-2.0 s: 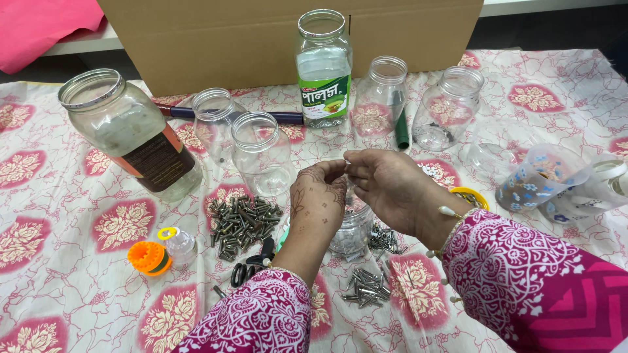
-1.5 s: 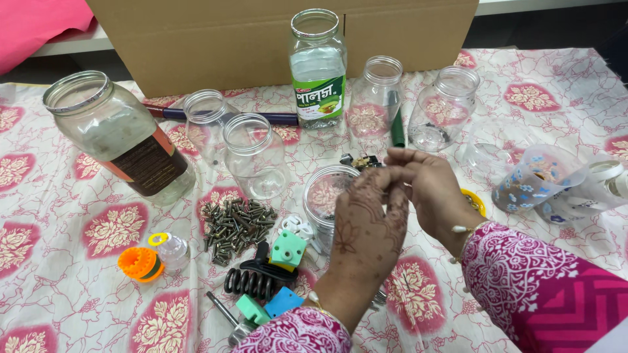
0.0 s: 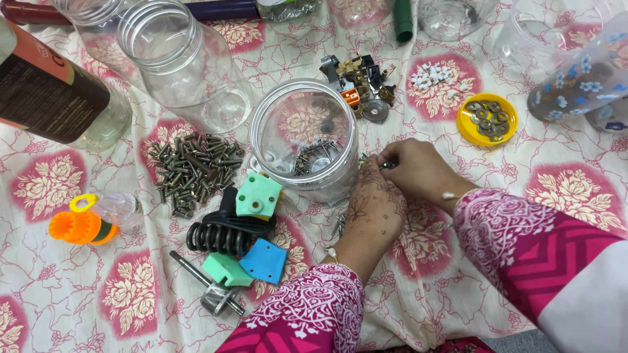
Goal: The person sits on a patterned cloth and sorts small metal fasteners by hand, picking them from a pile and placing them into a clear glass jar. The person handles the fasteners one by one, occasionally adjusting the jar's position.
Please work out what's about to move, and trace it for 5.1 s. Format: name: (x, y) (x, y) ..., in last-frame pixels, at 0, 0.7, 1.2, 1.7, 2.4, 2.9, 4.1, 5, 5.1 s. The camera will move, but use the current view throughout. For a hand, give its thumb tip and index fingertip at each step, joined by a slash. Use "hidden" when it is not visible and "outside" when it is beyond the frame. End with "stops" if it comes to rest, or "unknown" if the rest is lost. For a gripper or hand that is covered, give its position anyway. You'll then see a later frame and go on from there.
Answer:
handful of small metal fasteners: (381, 163) (394, 168) (393, 172) (405, 162) (339, 92) (273, 141) hidden hidden hidden
handful of small metal fasteners: hidden hidden hidden hidden hidden hidden (358, 168) (372, 169) (378, 169)
left hand: (389, 182)/(375, 157) (378, 167)/(380, 158) (369, 172)/(375, 164) (388, 169)/(386, 154) (312, 75)/(334, 72) (241, 101)/(269, 105) (398, 189)/(360, 172) (382, 178)/(366, 172) (379, 180)/(368, 173)
right hand: (384, 172)/(382, 161) (410, 149)/(391, 154) (401, 160)/(396, 149) (414, 154)/(398, 145) (356, 98)/(316, 68) (282, 158)/(253, 140) (371, 193)/(359, 156) (385, 170)/(376, 164) (390, 166)/(381, 161)

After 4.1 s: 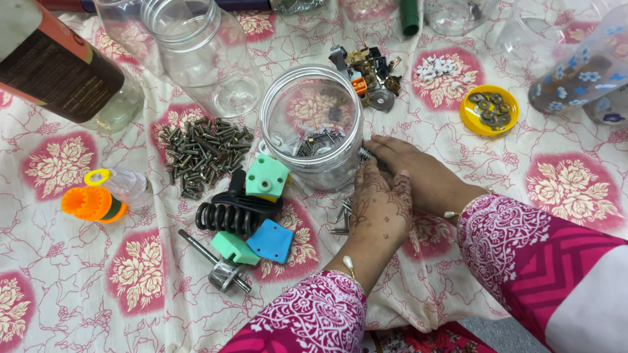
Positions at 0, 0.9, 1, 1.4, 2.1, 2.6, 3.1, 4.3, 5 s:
handful of small metal fasteners: (366, 154) (379, 156) (385, 157) (398, 162) (389, 162) (405, 151) (418, 139) hidden hidden
left hand: (406, 172)/(368, 158) (389, 163)/(374, 160) (387, 166)/(375, 161) (383, 160)/(381, 155) (377, 147)/(387, 146) (382, 139)/(386, 135) (398, 123)/(410, 122) (259, 65)/(286, 70) (392, 113)/(402, 85)
right hand: (378, 178)/(367, 142) (392, 157)/(383, 153) (397, 153)/(388, 149) (413, 152)/(389, 146) (397, 154)/(387, 147) (425, 139)/(404, 129) (438, 147)/(414, 119) (290, 112)/(267, 95) (390, 162)/(391, 150)

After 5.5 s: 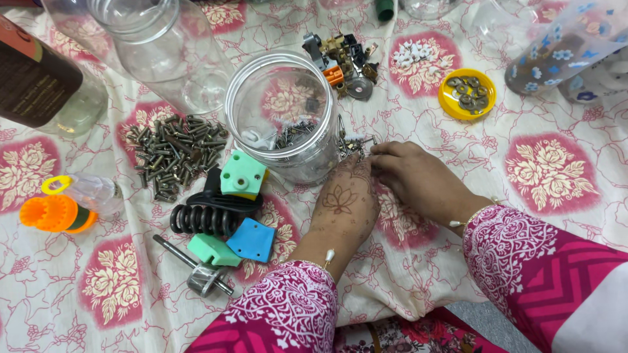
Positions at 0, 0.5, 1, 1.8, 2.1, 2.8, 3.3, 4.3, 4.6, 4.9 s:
clear wide-mouth jar: (285, 119) (285, 119) (285, 119) (285, 119) (285, 119) (281, 135) stops
small silver screw: hidden (382, 169) (305, 97) hidden hidden hidden hidden hidden hidden hidden
thin metal pin: hidden hidden hidden (370, 153) (371, 129) hidden hidden hidden hidden hidden
left hand: (366, 182)/(365, 165) (358, 191)/(363, 178) (364, 191)/(366, 180) (338, 206)/(339, 196) (324, 206)/(313, 196) (334, 173)/(234, 132) (333, 148)/(233, 89) (329, 148)/(237, 91) stops
right hand: (381, 181)/(368, 164) (388, 162)/(388, 158) (275, 112)/(271, 96) (377, 161)/(381, 153) (377, 137)/(380, 136) (377, 128)/(375, 121) (375, 187)/(377, 179) (335, 104)/(332, 94) (377, 157)/(376, 148) (373, 180)/(379, 174)

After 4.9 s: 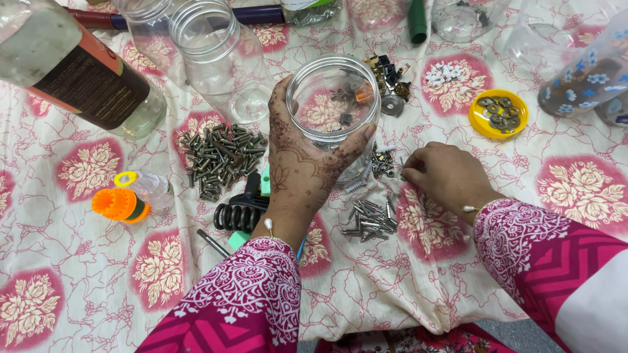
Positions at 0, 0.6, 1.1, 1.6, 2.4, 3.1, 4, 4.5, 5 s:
right hand: (406, 175)/(411, 171) (401, 180)/(406, 176) (416, 132)/(412, 133) (399, 67)/(394, 58) (409, 173)/(411, 168) (413, 162)/(411, 159) (357, 88)/(349, 70) (419, 177)/(421, 167) (417, 157)/(422, 156)

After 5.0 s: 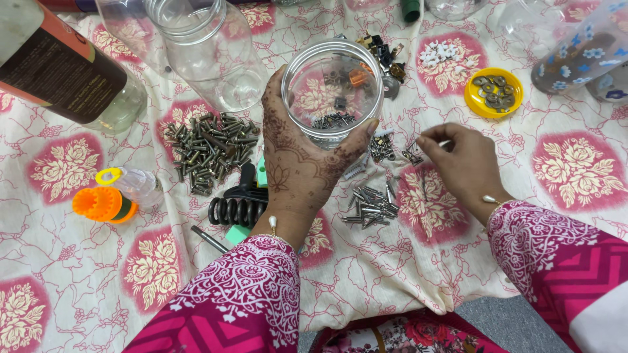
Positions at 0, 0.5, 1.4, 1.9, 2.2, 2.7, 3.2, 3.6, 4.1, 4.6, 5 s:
right hand: (418, 140)/(422, 138) (417, 73)/(414, 66) (416, 151)/(420, 148) (418, 127)/(420, 128) (379, 68)/(378, 61) (415, 149)/(414, 142) (412, 155)/(416, 155) (415, 130)/(414, 128) (391, 76)/(389, 68) (426, 158)/(419, 145) (423, 163)/(423, 158)

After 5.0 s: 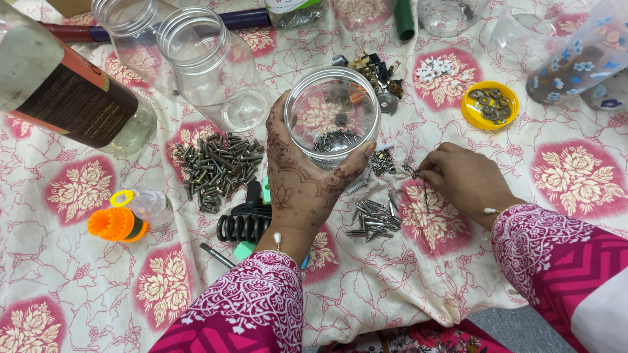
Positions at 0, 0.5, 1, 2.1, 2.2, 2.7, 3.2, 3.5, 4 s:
right hand: (424, 178)/(425, 172) (419, 131)/(423, 132) (378, 91)/(373, 82) (422, 199)/(423, 184) (422, 199)/(420, 187) (430, 180)/(437, 179) (388, 102)/(383, 87) (363, 114)/(359, 98) (419, 205)/(419, 191)

